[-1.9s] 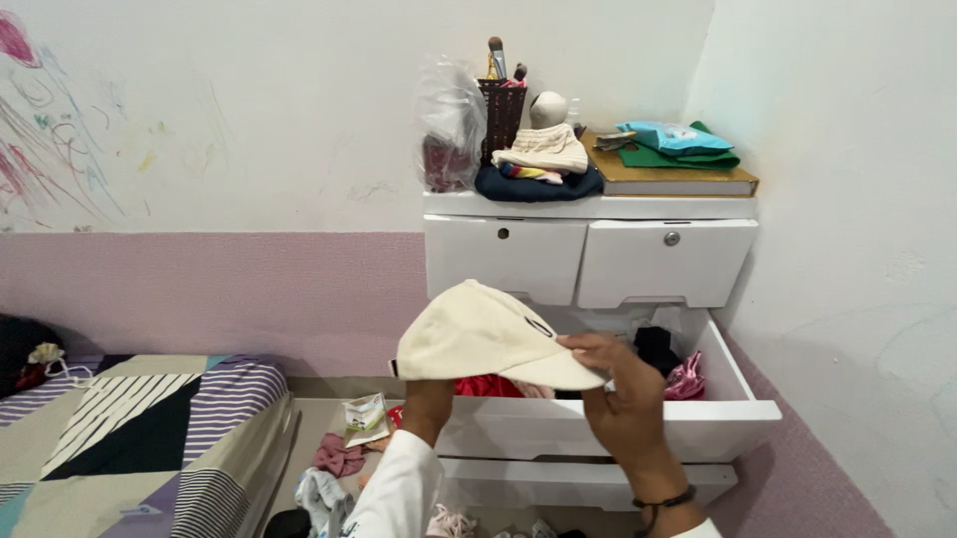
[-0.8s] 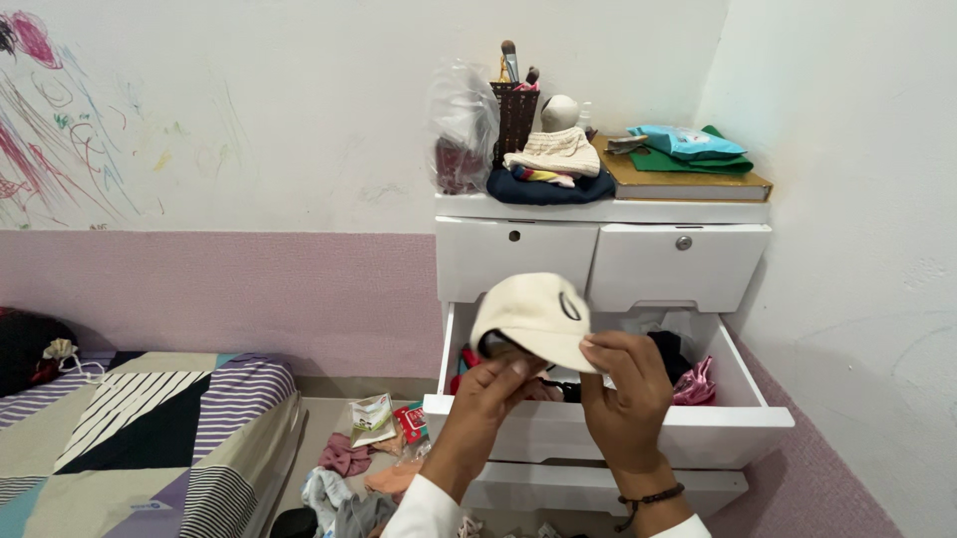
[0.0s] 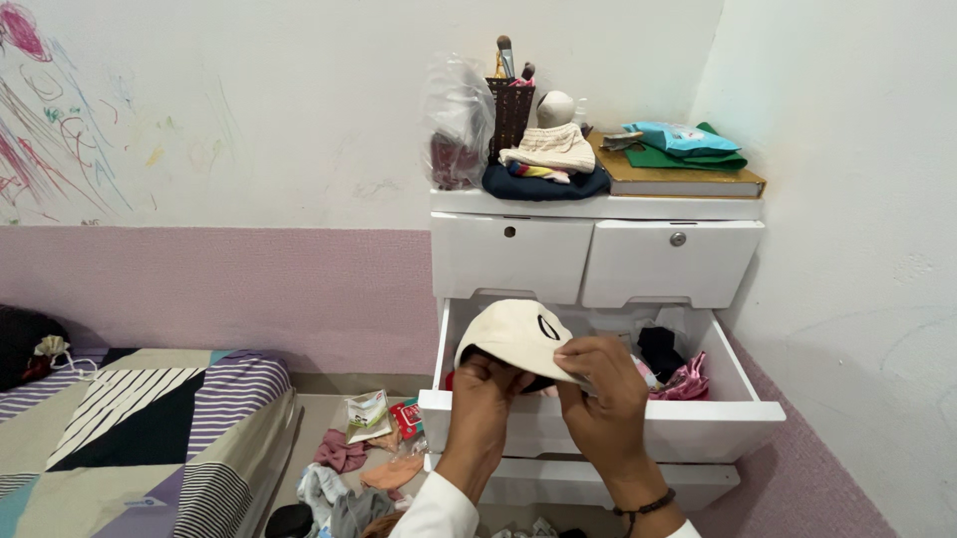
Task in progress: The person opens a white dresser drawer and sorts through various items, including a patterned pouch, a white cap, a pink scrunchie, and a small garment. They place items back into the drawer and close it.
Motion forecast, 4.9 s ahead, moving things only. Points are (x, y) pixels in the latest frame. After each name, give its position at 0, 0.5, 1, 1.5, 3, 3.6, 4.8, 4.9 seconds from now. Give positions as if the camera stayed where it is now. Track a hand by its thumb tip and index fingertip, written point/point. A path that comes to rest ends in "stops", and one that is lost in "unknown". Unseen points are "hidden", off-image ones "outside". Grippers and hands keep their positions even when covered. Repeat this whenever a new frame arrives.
cream cap with black O: (517, 339) (512, 336) (511, 351) (509, 346) (564, 350) (534, 370) (495, 318) (490, 324)
left hand: (513, 350)/(520, 344) (523, 351)/(529, 350) (501, 359)/(506, 344) (485, 357)/(499, 341) (495, 360)/(483, 351) (513, 345)/(512, 340) (464, 348)/(471, 339) (470, 351)/(475, 341)
right hand: (554, 366)/(563, 359) (544, 360)/(554, 354) (524, 395)/(527, 388) (507, 423)/(522, 392) (603, 340)/(582, 331) (573, 343)/(572, 327) (524, 316)/(516, 321) (518, 319)/(512, 327)

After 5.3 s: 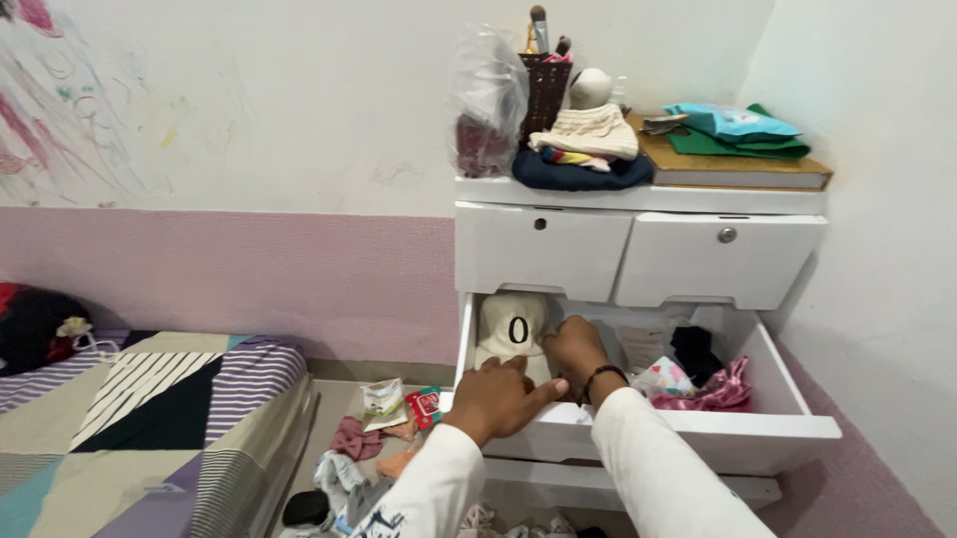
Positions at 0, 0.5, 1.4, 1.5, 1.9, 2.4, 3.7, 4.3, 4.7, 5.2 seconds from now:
pink satin bonnet with bow: (719, 390) (671, 406) (628, 367) (616, 367) (599, 371) (568, 358) (555, 367) stops
left hand: (559, 387)/(527, 403) (554, 367)/(502, 366) (552, 340)/(536, 350) (549, 340)/(531, 352) (546, 342)/(530, 355) (573, 393)/(555, 322) (531, 357)/(535, 336) (532, 358)/(535, 341) (534, 358)/(535, 339) (515, 347)/(522, 330)
right hand: (539, 338)/(554, 342) (707, 406)/(700, 406) (617, 343)/(619, 344) (606, 350)/(610, 351) (593, 354)/(594, 355) (567, 350)/(564, 349) (564, 365)/(558, 355) (566, 368)/(564, 362) (568, 370)/(565, 364) (568, 370)/(577, 368)

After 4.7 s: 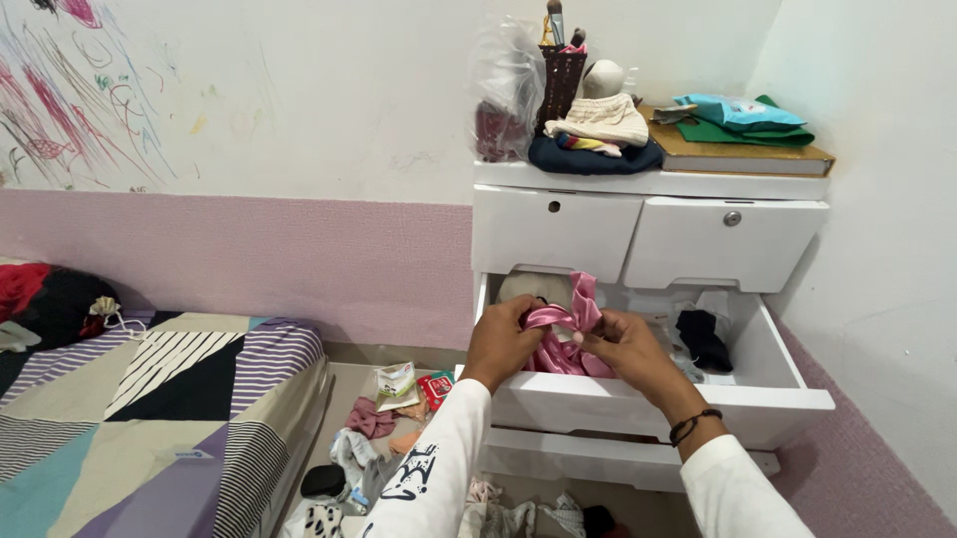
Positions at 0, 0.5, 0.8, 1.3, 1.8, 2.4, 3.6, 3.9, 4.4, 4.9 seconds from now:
pink satin bonnet with bow: (564, 332) (568, 331) (576, 330) (587, 314) (616, 274) (572, 292) (615, 286) (625, 301) (605, 284) (609, 297)
left hand: (544, 325)/(545, 308) (526, 316)/(533, 300) (522, 306)/(527, 297) (499, 279)/(501, 287) (609, 343)/(583, 272) (514, 267)/(540, 253) (581, 308)/(582, 304) (578, 314)/(571, 300) (577, 309)/(578, 306) (582, 314)/(585, 312)
right hand: (576, 338)/(573, 334) (576, 339)/(584, 338) (590, 318)/(590, 318) (622, 298)/(622, 305) (596, 267)/(606, 268) (579, 310)/(559, 296) (597, 303)/(594, 308) (630, 303)/(629, 305) (609, 293)/(608, 295) (684, 333)/(676, 323)

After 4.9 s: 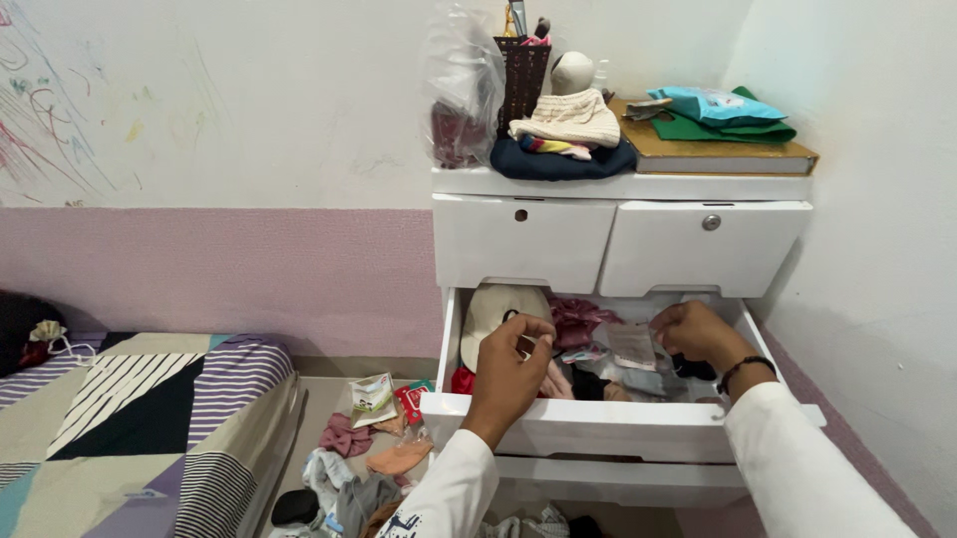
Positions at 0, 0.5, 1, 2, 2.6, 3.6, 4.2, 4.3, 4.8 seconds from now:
navy sock: (692, 365) (692, 365) (678, 357) (661, 348) (592, 371) (563, 355) (548, 360) (549, 357) (566, 361)
small light blue mitten: (641, 381) (641, 381) (588, 356) (537, 354) hidden hidden hidden hidden hidden
left hand: (549, 338)/(553, 335) (549, 343)/(553, 337) (582, 362)/(561, 330) (530, 344)/(547, 334) (570, 375)/(568, 361) (559, 356)/(552, 335) (539, 354)/(525, 356) (549, 361)/(526, 360) (529, 352)/(546, 341)
right hand: (661, 341)/(652, 331) (652, 384)/(663, 381) (601, 363)/(608, 351) (684, 353)/(680, 345) (611, 353)/(619, 345) (578, 341)/(565, 345) (590, 341)/(587, 342) (593, 340)/(583, 337) (594, 325)/(579, 311)

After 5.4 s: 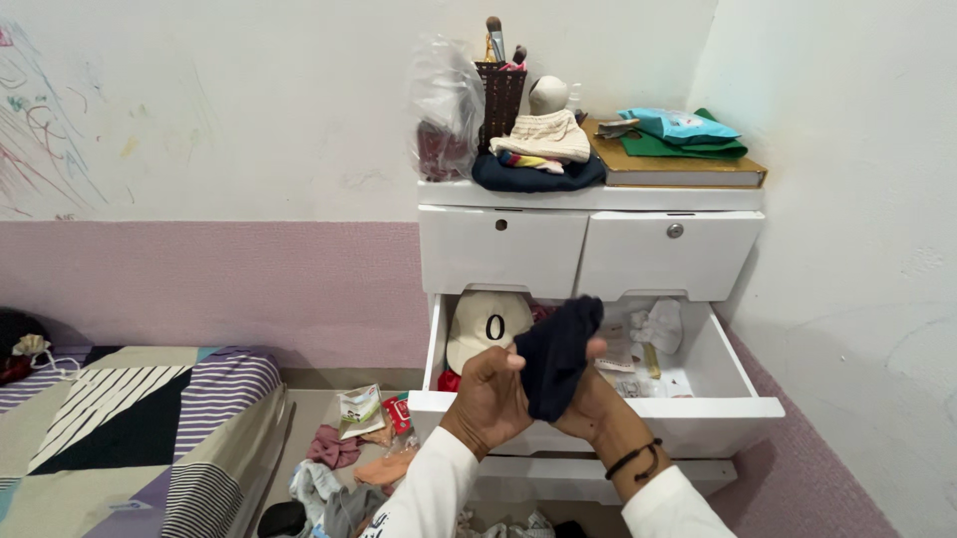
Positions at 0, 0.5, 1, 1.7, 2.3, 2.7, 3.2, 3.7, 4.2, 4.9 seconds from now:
navy sock: (556, 356) (538, 360) (539, 356) (469, 340) (429, 338) (414, 344) (355, 371) (373, 401) hidden hidden
black strappy hair band: (570, 387) (570, 387) (570, 387) (575, 369) (579, 356) (582, 356) (583, 355) (582, 357) (603, 340) (504, 349)
left hand: (518, 361)/(568, 336) (535, 348)/(547, 353) (528, 349)/(530, 359) (455, 326)/(461, 334) (418, 319)/(407, 328) (392, 318)/(387, 341) (322, 298)/(318, 313) (336, 332)/(316, 316) (536, 348)/(531, 317) (499, 325)/(504, 318)
right hand: (556, 340)/(529, 353) (621, 313)/(617, 326) (596, 322)/(593, 335) (568, 402)/(572, 389) (587, 350)/(588, 346) (589, 353)/(592, 345) (588, 354)/(592, 347) (586, 354)/(592, 347) (624, 320)/(614, 324) (614, 389)/(622, 380)

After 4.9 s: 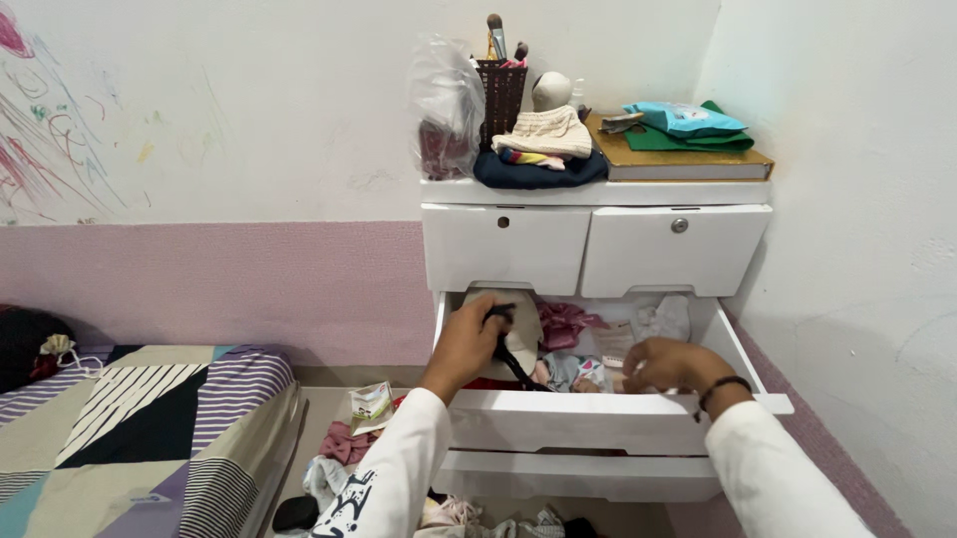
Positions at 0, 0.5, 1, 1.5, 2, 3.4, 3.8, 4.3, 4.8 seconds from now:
black strappy hair band: (505, 344) (487, 359) (517, 386) (532, 372) (546, 359) (487, 359) stops
white baby mittens with card label: hidden hidden hidden hidden (566, 316) (495, 323) (502, 332) stops
pink Hello Kitty scrunchie: hidden hidden hidden hidden (600, 326) (615, 350) (623, 342) (641, 331) (665, 316)
purple item in clear bag: hidden (590, 385) (593, 358) (584, 360) stops
left hand: (500, 320)/(506, 313) (499, 352)/(492, 320) (512, 362)/(512, 345) (510, 357)/(511, 349) (512, 357)/(510, 345) (483, 334)/(492, 334) (486, 339)/(495, 336) stops
right hand: (618, 383)/(626, 373) (587, 405)/(584, 390) (582, 343)/(594, 319) (570, 403)/(564, 397) (579, 317)/(585, 321) (609, 335)/(597, 337) (623, 312)/(608, 342) (636, 314)/(626, 306) (664, 319)/(666, 316)

